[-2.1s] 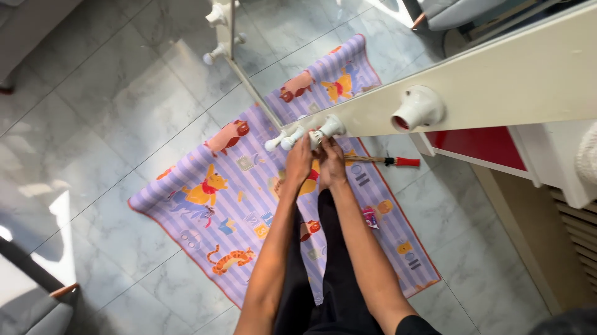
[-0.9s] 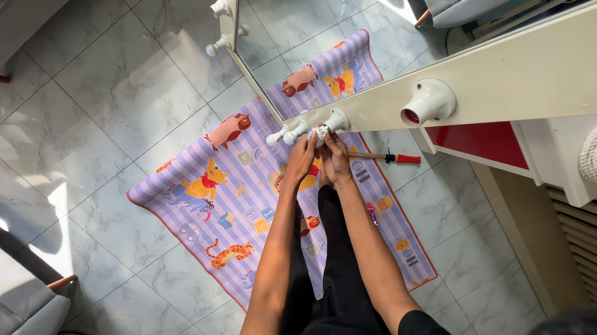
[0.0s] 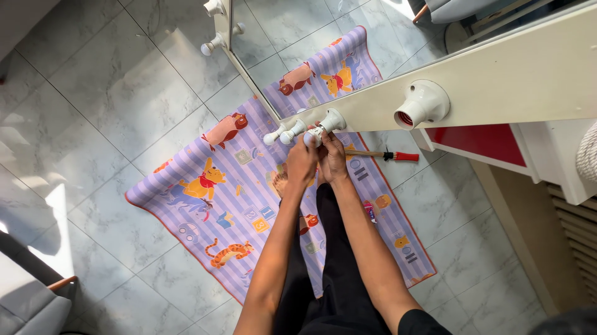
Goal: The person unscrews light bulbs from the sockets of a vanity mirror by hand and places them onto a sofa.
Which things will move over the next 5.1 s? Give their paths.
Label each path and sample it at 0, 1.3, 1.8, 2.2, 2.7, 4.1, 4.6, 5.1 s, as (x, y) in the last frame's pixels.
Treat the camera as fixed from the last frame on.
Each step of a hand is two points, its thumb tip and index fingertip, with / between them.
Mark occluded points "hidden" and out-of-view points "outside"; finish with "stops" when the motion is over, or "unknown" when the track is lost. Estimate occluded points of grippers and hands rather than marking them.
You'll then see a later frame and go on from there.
white LED light bulb: (313, 137) (314, 136) (316, 137) (320, 136) (317, 135) (295, 218) (235, 325) outside
left hand: (314, 135)/(310, 137) (314, 134)/(307, 139) (318, 135)/(309, 144) (320, 139)/(311, 141) (317, 134)/(310, 136) (252, 219)/(269, 211) (217, 322)/(222, 298) outside/(120, 331)
right hand: (325, 133)/(317, 124) (325, 131)/(317, 126) (326, 131)/(318, 125) (329, 131)/(321, 125) (324, 133)/(317, 123) (293, 188)/(292, 184) (249, 269)/(241, 254) (149, 285)/(146, 271)

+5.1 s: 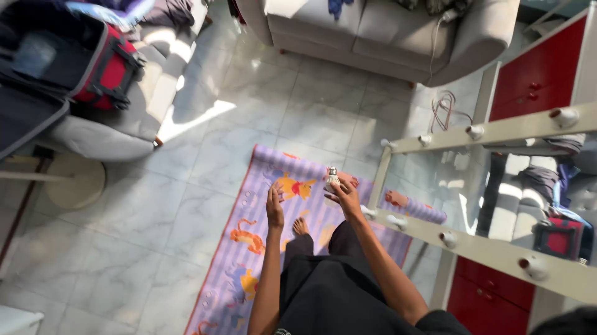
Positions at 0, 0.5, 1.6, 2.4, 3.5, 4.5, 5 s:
white LED light bulb: (332, 181) (333, 118) outside outside outside hidden hidden
left hand: (273, 190)/(278, 181) (285, 133)/(288, 127) outside outside outside outside (355, 30)/(359, 44)
right hand: (334, 184)/(331, 178) (333, 129)/(334, 124) outside outside outside outside (348, 87)/(356, 87)

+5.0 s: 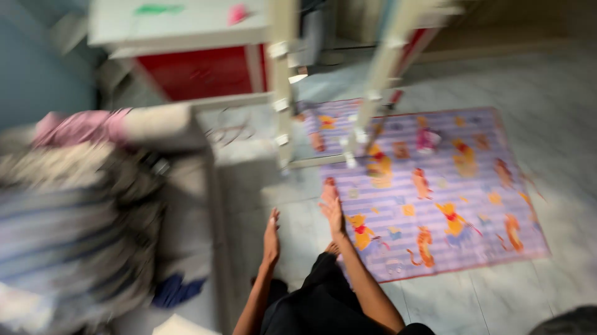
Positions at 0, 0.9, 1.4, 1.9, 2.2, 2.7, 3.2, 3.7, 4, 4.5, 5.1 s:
left hand: (272, 219)/(274, 209) (388, 114)/(387, 109) (425, 45)/(421, 41) (458, 13)/(447, 5) outside outside outside outside outside outside outside
right hand: (338, 194)/(323, 189) (444, 137)/(426, 131) (467, 83)/(449, 76) (478, 27)/(461, 31) outside outside outside outside outside outside outside

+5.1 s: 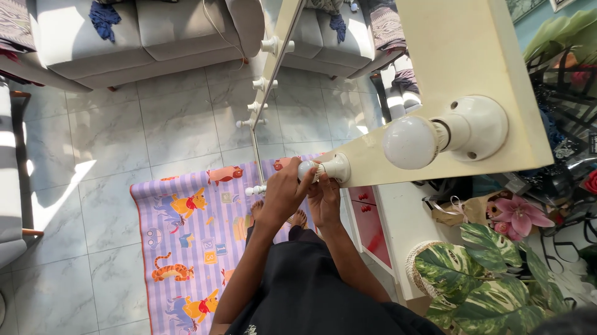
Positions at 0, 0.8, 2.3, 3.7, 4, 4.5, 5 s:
left hand: (314, 169)/(300, 172) (309, 187)/(298, 157) (302, 177)/(293, 167) (306, 168)/(298, 175) (308, 183)/(300, 160) (306, 174)/(299, 178) (310, 172)/(301, 172)

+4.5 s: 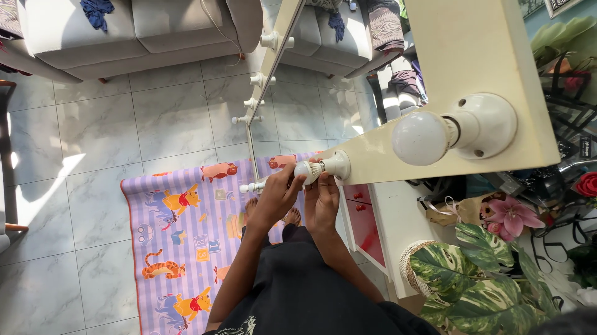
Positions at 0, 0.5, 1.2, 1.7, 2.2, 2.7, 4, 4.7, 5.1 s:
left hand: (306, 173)/(298, 177) (310, 172)/(301, 171) (307, 182)/(303, 162) (305, 170)/(292, 177) (308, 172)/(295, 179) (310, 183)/(298, 179) (318, 182)/(301, 180) (310, 172)/(298, 181) (310, 176)/(297, 177)

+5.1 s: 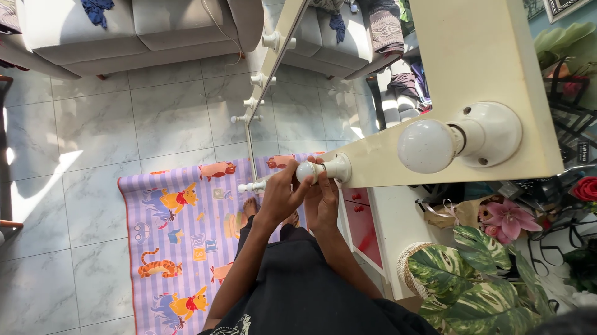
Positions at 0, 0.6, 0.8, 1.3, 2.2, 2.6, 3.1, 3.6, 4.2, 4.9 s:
white LED light bulb: (310, 172) (311, 173) (312, 172) (313, 171) (297, 180) (269, 190) (193, 210) (131, 203) (89, 143) (10, 17)
left hand: (313, 175)/(299, 176) (314, 173)/(300, 176) (312, 166)/(300, 179) (311, 172)/(307, 178) (284, 175)/(290, 189) (217, 208)/(215, 196) (107, 275)/(99, 251) (31, 285)/(25, 264) outside outside
right hand: (325, 174)/(318, 159) (325, 173)/(318, 160) (324, 175)/(320, 160) (325, 178)/(321, 159) (310, 179)/(302, 168) (276, 184)/(268, 175) (190, 210)/(190, 204) (126, 208)/(130, 200) (89, 151)/(92, 139) (7, 19)/(18, 16)

